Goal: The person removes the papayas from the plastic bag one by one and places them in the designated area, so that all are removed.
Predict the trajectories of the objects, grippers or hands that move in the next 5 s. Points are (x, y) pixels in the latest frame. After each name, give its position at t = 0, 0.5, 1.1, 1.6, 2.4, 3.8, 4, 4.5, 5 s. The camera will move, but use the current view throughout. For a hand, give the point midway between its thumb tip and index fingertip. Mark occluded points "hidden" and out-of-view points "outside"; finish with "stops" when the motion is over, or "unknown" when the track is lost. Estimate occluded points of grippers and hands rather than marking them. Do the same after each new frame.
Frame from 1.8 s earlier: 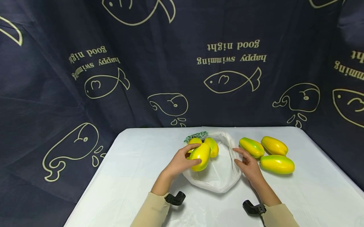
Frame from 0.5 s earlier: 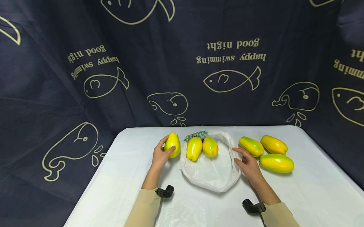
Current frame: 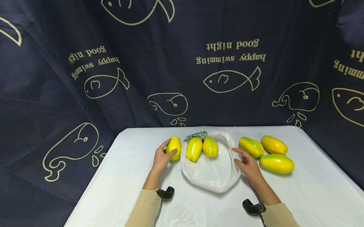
left hand: (174, 145) (173, 146) (175, 146) (173, 146) (170, 142) (208, 142) (209, 142) (214, 145) (214, 147)

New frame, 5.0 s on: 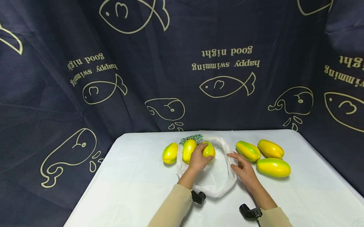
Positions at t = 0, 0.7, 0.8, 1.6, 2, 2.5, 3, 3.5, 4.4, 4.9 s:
yellow-green papaya: (208, 151) (209, 152) (209, 152) (203, 146) (196, 142) (180, 138) (163, 140) (155, 147) (156, 152) (156, 152)
left hand: (211, 151) (211, 151) (211, 150) (203, 145) (196, 141) (180, 138) (162, 140) (154, 146) (155, 151) (155, 150)

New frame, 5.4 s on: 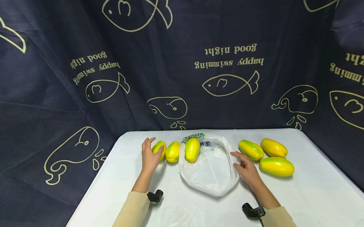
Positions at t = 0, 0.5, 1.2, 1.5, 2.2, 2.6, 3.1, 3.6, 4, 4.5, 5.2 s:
yellow-green papaya: (192, 150) (192, 150) (192, 150) (192, 150) (194, 150) (195, 150) (196, 151) (195, 150) (188, 149) (174, 158) (164, 171)
left hand: (159, 143) (169, 137) (192, 138) (194, 140) (194, 145) (194, 146) (195, 146) (194, 145) (186, 146) (171, 155) (161, 167)

